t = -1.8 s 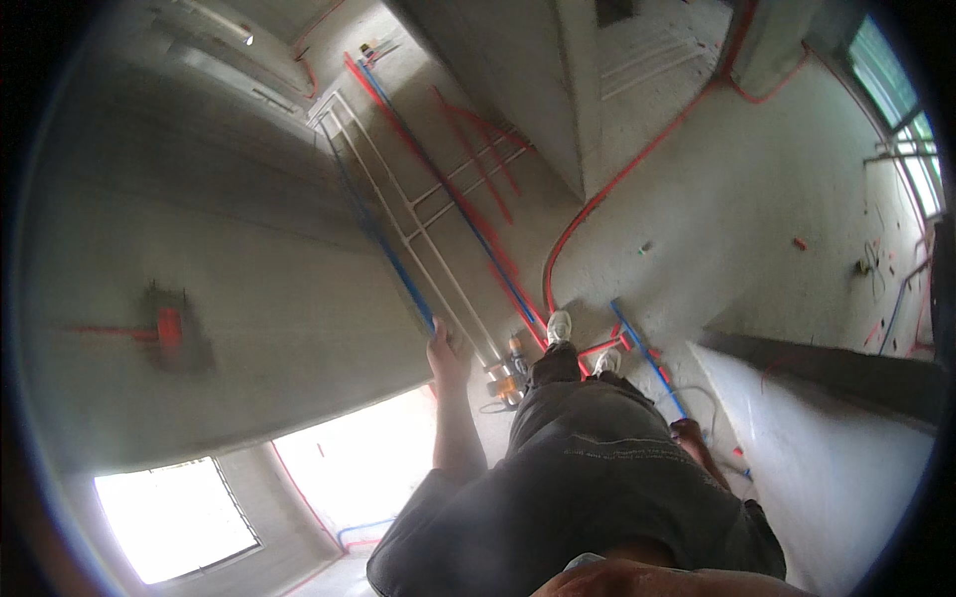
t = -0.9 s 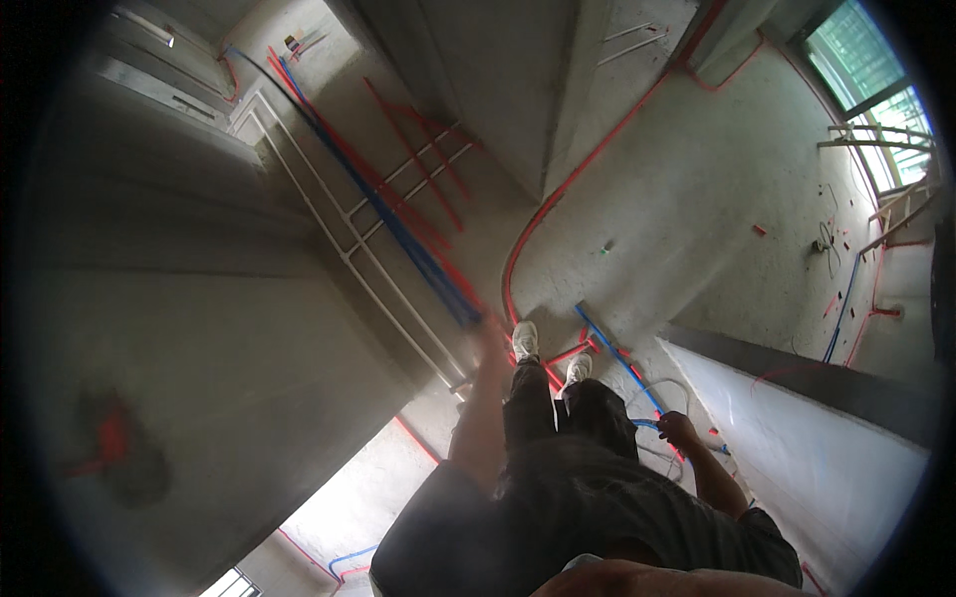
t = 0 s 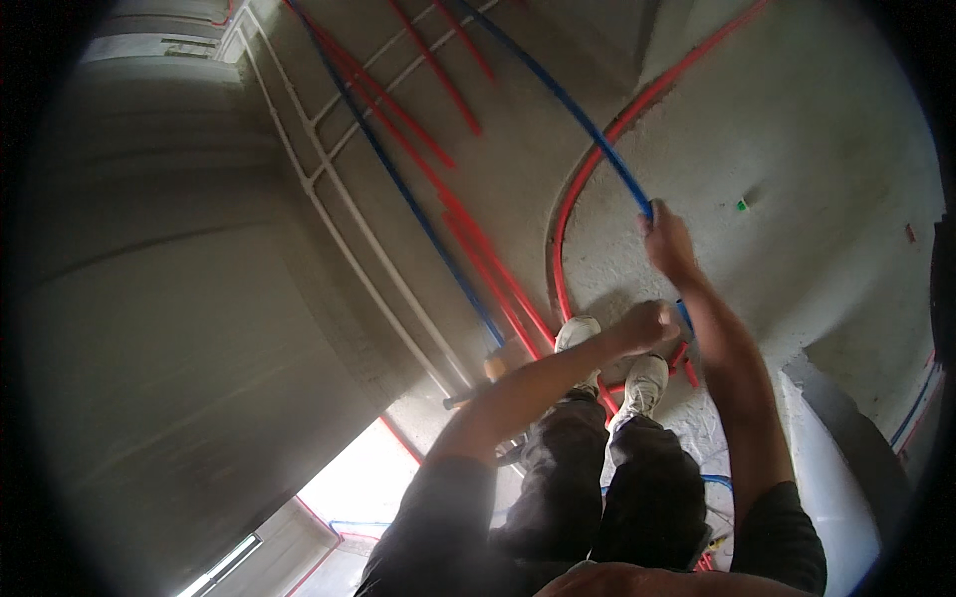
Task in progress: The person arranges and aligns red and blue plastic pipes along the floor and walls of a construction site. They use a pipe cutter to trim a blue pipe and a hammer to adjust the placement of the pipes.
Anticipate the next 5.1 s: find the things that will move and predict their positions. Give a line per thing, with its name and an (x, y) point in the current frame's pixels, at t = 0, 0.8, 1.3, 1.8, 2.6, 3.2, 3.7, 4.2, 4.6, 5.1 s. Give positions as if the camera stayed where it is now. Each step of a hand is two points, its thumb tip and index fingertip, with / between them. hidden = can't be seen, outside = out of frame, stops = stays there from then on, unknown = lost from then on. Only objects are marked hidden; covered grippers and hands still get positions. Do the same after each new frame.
long blue plastic pipe: (575, 112) (571, 95) (546, 116) (527, 126) (602, 173) (585, 157) (555, 115) (559, 109) (501, 153) (524, 141)
left hand: (670, 325)/(661, 322) (646, 188)/(628, 164) (637, 189)/(617, 169) (656, 229)/(644, 216) (635, 248)/(639, 239) (624, 235)/(623, 223) (640, 248)/(629, 230) (632, 259)/(623, 231) (600, 255)/(580, 233) (604, 240)/(591, 219)
right hand: (642, 216)/(651, 214) (662, 235)/(671, 224) (648, 266)/(654, 256) (642, 280)/(646, 257) (672, 325)/(680, 312) (679, 313)/(687, 298) (669, 297)/(671, 281) (656, 307)/(657, 292) (642, 293)/(640, 280) (651, 280)/(648, 269)

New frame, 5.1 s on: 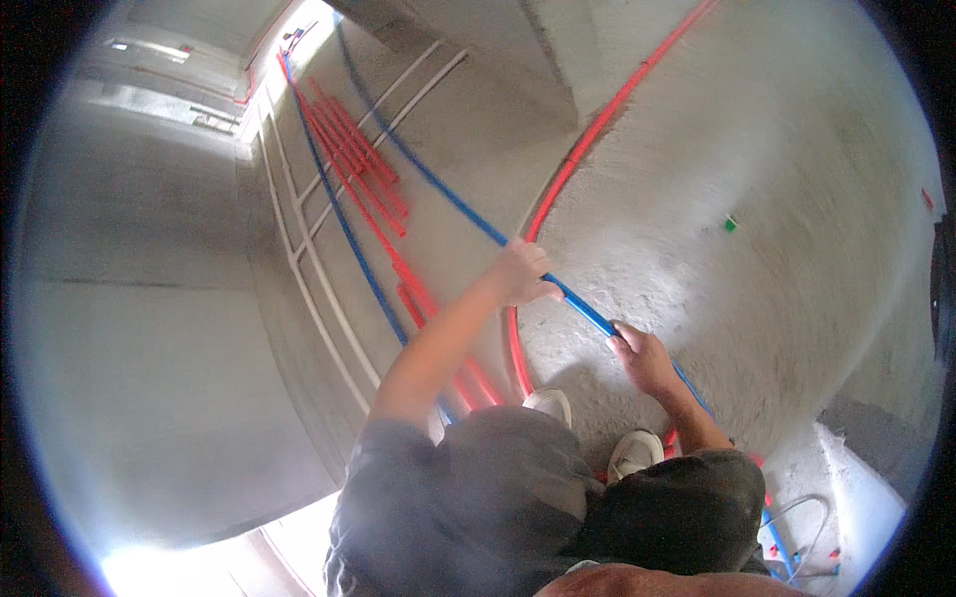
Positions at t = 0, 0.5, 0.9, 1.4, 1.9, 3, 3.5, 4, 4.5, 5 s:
long blue plastic pipe: (451, 196) (500, 160) (454, 204) (458, 194) (494, 172) (540, 214) (546, 218) (521, 194) (513, 189) (539, 205)
left hand: (557, 299)/(540, 276) (598, 302)/(581, 272) (565, 302)/(545, 278) (569, 289)/(550, 265) (592, 303)/(577, 276) (595, 292)/(585, 268) (600, 294)/(588, 274) (606, 293)/(598, 278) (608, 298)/(596, 282) (607, 293)/(592, 275)
right hand: (615, 340)/(614, 328) (639, 355)/(642, 335) (622, 341)/(619, 327) (626, 327)/(625, 313) (637, 354)/(640, 340) (667, 382)/(676, 366) (666, 384)/(679, 370) stops

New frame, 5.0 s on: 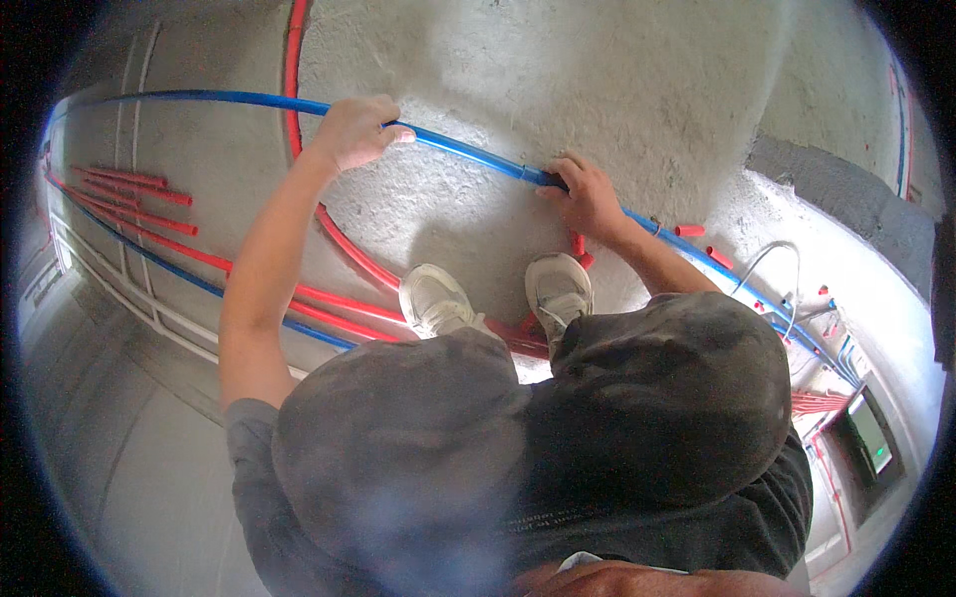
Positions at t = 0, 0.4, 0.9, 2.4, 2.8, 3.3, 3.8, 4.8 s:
long blue plastic pipe: (276, 101) (282, 92) (286, 116) (290, 122) (284, 132) (288, 125) (290, 111) (306, 113)
left hand: (409, 134)/(383, 125) (409, 128)/(385, 118) (402, 141)/(377, 134) (404, 147)/(378, 135) (384, 153)/(364, 143) (394, 144)/(372, 133) (384, 136)/(356, 129) (428, 148)/(415, 136)
right hand: (547, 192)/(550, 173) (546, 192)/(550, 171) (536, 192)/(541, 172) (516, 186)/(529, 169) (525, 192)/(544, 182) (517, 187)/(534, 173) (508, 185)/(523, 151) (529, 186)/(538, 164)

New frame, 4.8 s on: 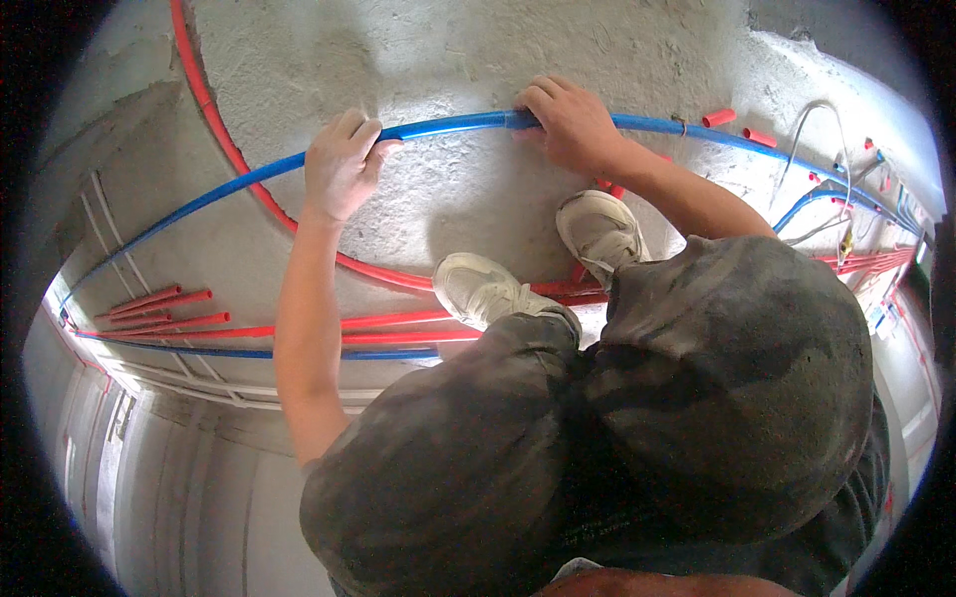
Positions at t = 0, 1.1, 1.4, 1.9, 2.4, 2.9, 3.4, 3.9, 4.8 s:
long blue plastic pipe: (254, 176) (208, 204) (207, 206) (182, 208) (193, 186) (190, 199) (199, 189) stops
left hand: (395, 142)/(376, 137) (431, 147)/(399, 143) (371, 157)/(341, 155) (318, 135)/(276, 138) (242, 159)/(263, 145) (234, 151)/(260, 154) (237, 144)/(260, 137) (235, 149)/(259, 151) (244, 144)/(260, 153)
right hand: (523, 131)/(522, 104) (543, 137)/(538, 112) (531, 130)/(529, 109) (526, 120)/(520, 100) stops

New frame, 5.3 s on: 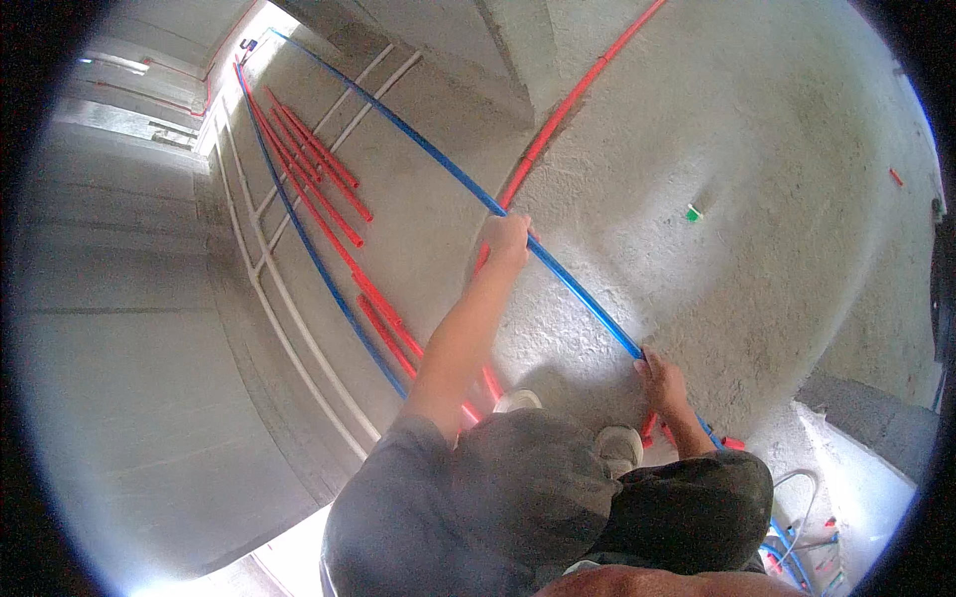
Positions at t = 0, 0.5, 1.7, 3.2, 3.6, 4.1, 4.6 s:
long blue plastic pipe: (465, 179) (462, 187) (469, 185) (465, 185) (471, 198) (481, 198) (464, 177)
left hand: (526, 213)/(524, 217) (501, 200)/(512, 219) (494, 203)/(512, 215) (520, 217)/(513, 228) (494, 216)/(486, 225) (526, 258)/(531, 228) (530, 254)/(528, 228)

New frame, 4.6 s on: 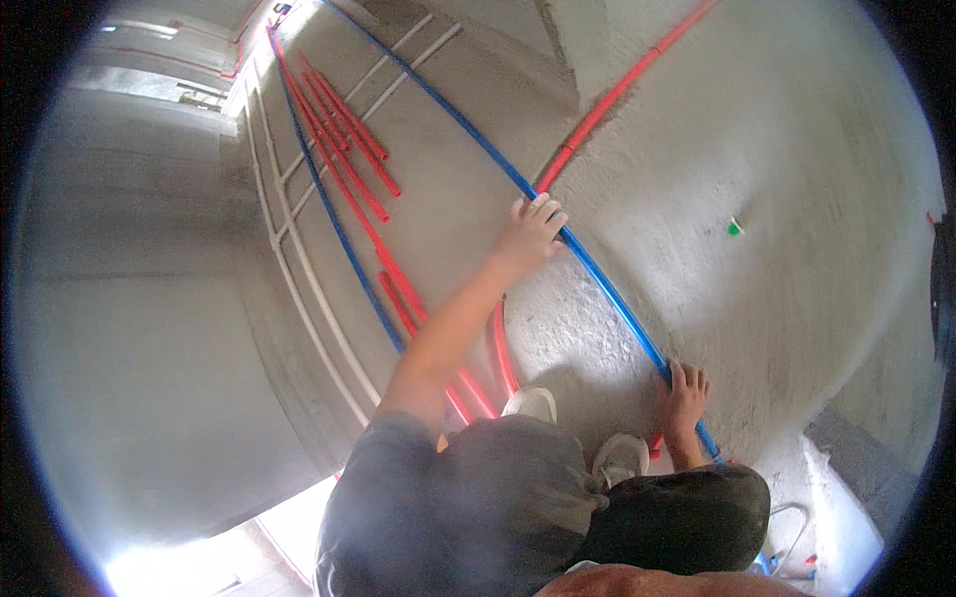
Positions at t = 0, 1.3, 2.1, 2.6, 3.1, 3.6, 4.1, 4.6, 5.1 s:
long blue plastic pipe: (500, 160) (496, 159) (488, 81) stops
left hand: (563, 247)/(564, 219) (561, 248)/(564, 211) (402, 525)/(399, 510) (312, 591)/(328, 593) (238, 474)/(244, 481) (160, 363)/(167, 368) (178, 326)/(179, 333) (132, 192)/(135, 199) (154, 156)/(158, 162)
right hand: (659, 380)/(674, 360) (657, 376)/(672, 352) outside/(753, 581) unknown

